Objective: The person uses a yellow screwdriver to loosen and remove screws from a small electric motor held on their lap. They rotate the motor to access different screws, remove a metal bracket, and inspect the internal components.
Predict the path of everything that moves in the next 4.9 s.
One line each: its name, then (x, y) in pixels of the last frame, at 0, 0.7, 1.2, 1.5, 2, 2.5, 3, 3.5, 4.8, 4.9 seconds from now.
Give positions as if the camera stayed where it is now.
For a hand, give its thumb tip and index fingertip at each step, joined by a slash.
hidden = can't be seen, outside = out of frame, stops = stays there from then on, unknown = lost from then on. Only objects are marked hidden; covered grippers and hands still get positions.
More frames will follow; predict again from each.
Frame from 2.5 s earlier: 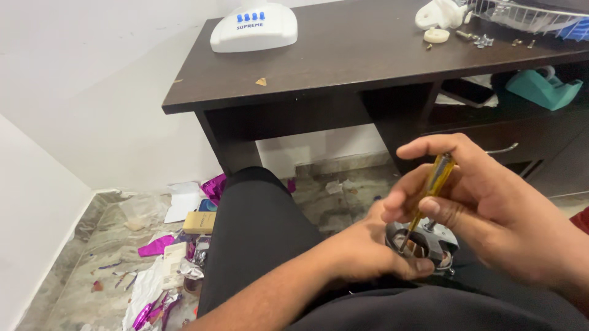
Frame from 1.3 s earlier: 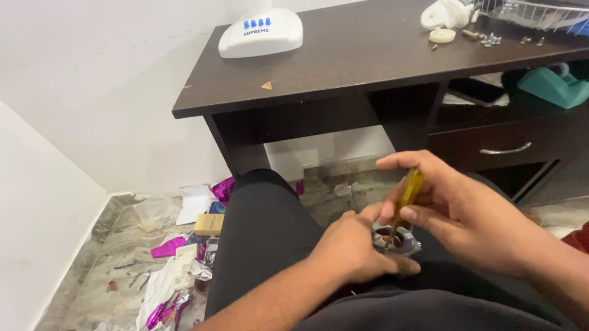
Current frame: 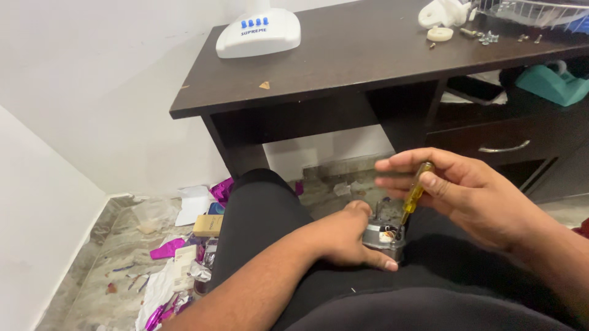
yellow screwdriver: (414, 196) (432, 207) (427, 207) (431, 211) (421, 209) (453, 217) (479, 249) (477, 245) (480, 260) (481, 259)
small grey electric motor: (383, 240) (387, 239) (388, 244) (388, 246) (391, 244) (390, 244) (389, 242) (391, 240) (403, 253) (403, 252)
left hand: (392, 272)/(361, 216) (396, 268)/(365, 210) (406, 269)/(363, 224) (408, 269)/(360, 231) (407, 270)/(366, 235) (410, 269)/(364, 234) (409, 264)/(364, 217) (407, 272)/(374, 217) (411, 291)/(398, 227) (411, 289)/(397, 226)
right hand: (420, 174)/(393, 165) (439, 178)/(423, 173) (415, 187)/(412, 175) (424, 188)/(417, 172) (421, 196)/(408, 189) (443, 212)/(449, 215) (476, 252)/(478, 247) (479, 242)/(469, 237) (476, 248)/(485, 256) (476, 249)/(483, 257)

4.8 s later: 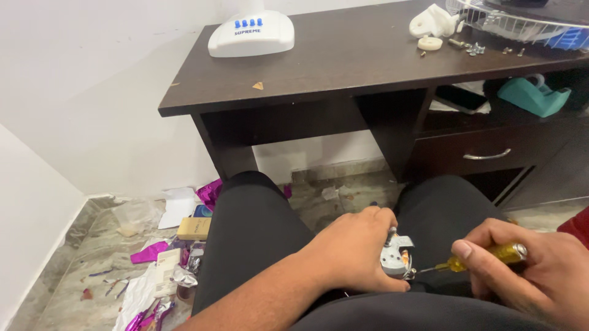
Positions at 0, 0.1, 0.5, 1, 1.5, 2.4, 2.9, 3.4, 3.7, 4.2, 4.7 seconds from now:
yellow screwdriver: (467, 261) (468, 261) (474, 259) (475, 270) (469, 272) (454, 268) (439, 267) (466, 152) (442, 153) (453, 114) (427, 163)
small grey electric motor: (393, 256) (393, 255) (397, 254) (403, 260) (397, 262) (391, 262) (377, 259) (360, 201) (319, 189) (356, 210) (398, 247)
left hand: (402, 293)/(388, 230) (401, 291)/(387, 229) (403, 288)/(395, 222) (406, 294)/(395, 233) (398, 291)/(389, 237) (392, 288)/(386, 236) (379, 285)/(373, 236) (375, 201)/(359, 161) (313, 163)/(360, 155) (335, 121)/(395, 190) (381, 197)/(415, 202)
right hand: (463, 249)/(472, 257) (463, 250)/(470, 259) (468, 246)/(475, 256) (469, 281)/(460, 264) (461, 275)/(463, 270) (479, 287)/(430, 255) (427, 257)/(427, 277) (475, 151)/(465, 149) (459, 140)/(465, 147) (463, 109)/(449, 121) (442, 152)/(426, 156)

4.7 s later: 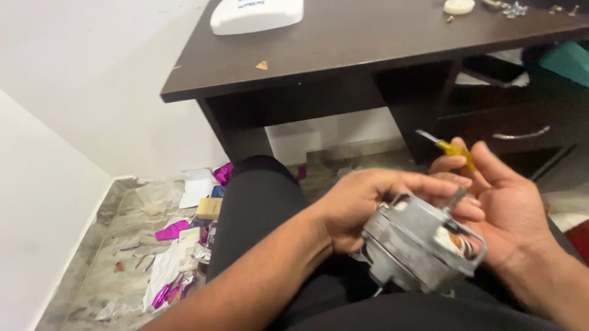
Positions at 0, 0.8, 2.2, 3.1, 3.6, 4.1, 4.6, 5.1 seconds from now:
yellow screwdriver: (460, 154) (502, 137) (417, 180) (430, 200) (425, 197) (454, 179) (449, 165) (428, 174)
small grey electric motor: (421, 246) (394, 222) (376, 235) (378, 245) (375, 239) (371, 223) (376, 223) (379, 232)
left hand: (404, 191)/(444, 198) (375, 186)/(420, 197) (353, 172)/(402, 196) (360, 187)/(404, 211) (357, 183)/(400, 209) (363, 178)/(374, 180) (367, 177)/(378, 183) (363, 179)/(395, 187)
right hand: (479, 143)/(459, 147) (526, 114)/(555, 64) (479, 44)/(506, 108) (506, 74)/(547, 128) (494, 72)/(534, 130) (519, 97)/(517, 135) (491, 84)/(477, 108) (454, 74)/(511, 92)

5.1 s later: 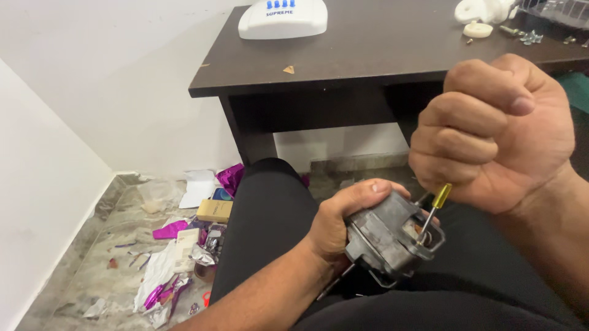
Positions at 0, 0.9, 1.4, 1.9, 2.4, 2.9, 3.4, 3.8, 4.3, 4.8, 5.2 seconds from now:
yellow screwdriver: (448, 182) (455, 182) (455, 185) (451, 193) (455, 197) (464, 204) (469, 218) (488, 229) (509, 281) (509, 297) (514, 295)
small grey electric motor: (392, 238) (391, 236) (395, 240) (390, 241) (388, 241) (387, 238) (397, 247) (402, 258) (406, 261) (409, 270) (408, 266)
left hand: (379, 186)/(409, 195) (376, 182)/(411, 197) (379, 187)/(416, 202) (379, 189)/(412, 206) (378, 191)/(410, 200) (383, 192)/(400, 205) (406, 210)/(403, 206) (406, 211)/(414, 226) (413, 214)/(435, 239) (425, 225)/(445, 248) (423, 222)/(431, 247)
right hand: (479, 89)/(533, 109) (515, 82)/(566, 121) (517, 87)/(564, 121) (507, 95)/(550, 132) (510, 115)/(536, 146) (504, 139)/(530, 158) (492, 156)/(500, 164) (519, 168)/(495, 199) (515, 260)/(523, 267) (508, 298)/(497, 279) (528, 283)/(519, 296)

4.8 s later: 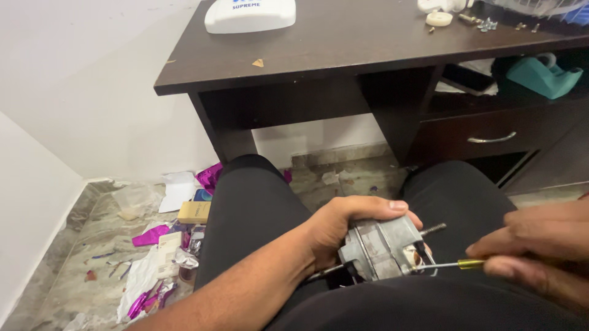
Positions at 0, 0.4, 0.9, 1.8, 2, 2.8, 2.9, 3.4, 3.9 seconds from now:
yellow screwdriver: (479, 264) (484, 262) (470, 252) (474, 269) (475, 265) (475, 243) (471, 238) (472, 247) (466, 243)
left hand: (396, 204)/(416, 225) (395, 201)/(404, 225) (393, 202)/(400, 216) (412, 230)/(416, 243) (408, 222)/(412, 234) (404, 212)/(403, 225) (404, 208)/(404, 222) (407, 211)/(406, 224) (399, 209)/(400, 224)
right hand: (478, 265)/(468, 248) (496, 250)/(489, 262) (477, 254)/(466, 253) (474, 259)/(467, 282) (480, 257)/(472, 274) (474, 237)/(469, 248) (473, 240)/(472, 235) (456, 219)/(469, 250) (461, 246)/(457, 234)

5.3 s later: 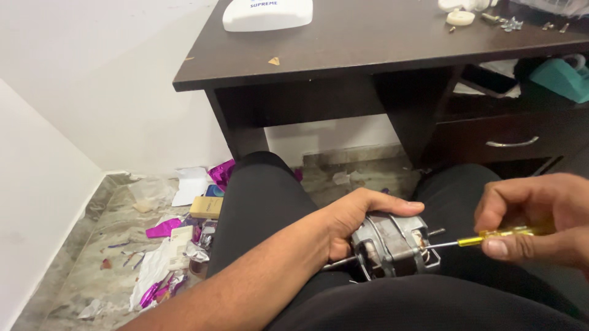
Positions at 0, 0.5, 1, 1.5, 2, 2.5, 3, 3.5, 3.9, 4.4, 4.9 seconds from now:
yellow screwdriver: (486, 239) (477, 262) (481, 263) (483, 256) (483, 266) (478, 258) (487, 141) (375, 26) (394, 19) stops
small grey electric motor: (392, 246) (389, 251) (391, 250) (392, 247) (390, 247) (387, 243) (375, 212) (336, 172) (328, 164) (412, 153) (472, 132)
left hand: (415, 207)/(413, 220) (419, 220)/(420, 229) (418, 220)/(416, 230) (418, 216)/(415, 227) (416, 215)/(414, 227) (413, 212)/(411, 223) (372, 160)/(386, 180) (309, 145)/(347, 151) (298, 144)/(340, 140) (377, 113)/(416, 151) (432, 137)/(366, 99)
right hand: (483, 243)/(490, 231) (470, 241)/(475, 256) (475, 255)/(476, 241) (482, 258)/(476, 252) (477, 255)/(476, 250) (462, 247)/(463, 269) (497, 146)/(474, 139) (380, 19)/(383, 15) (380, 144)/(369, 95) (399, 177)/(426, 114) (507, 108)/(461, 110)

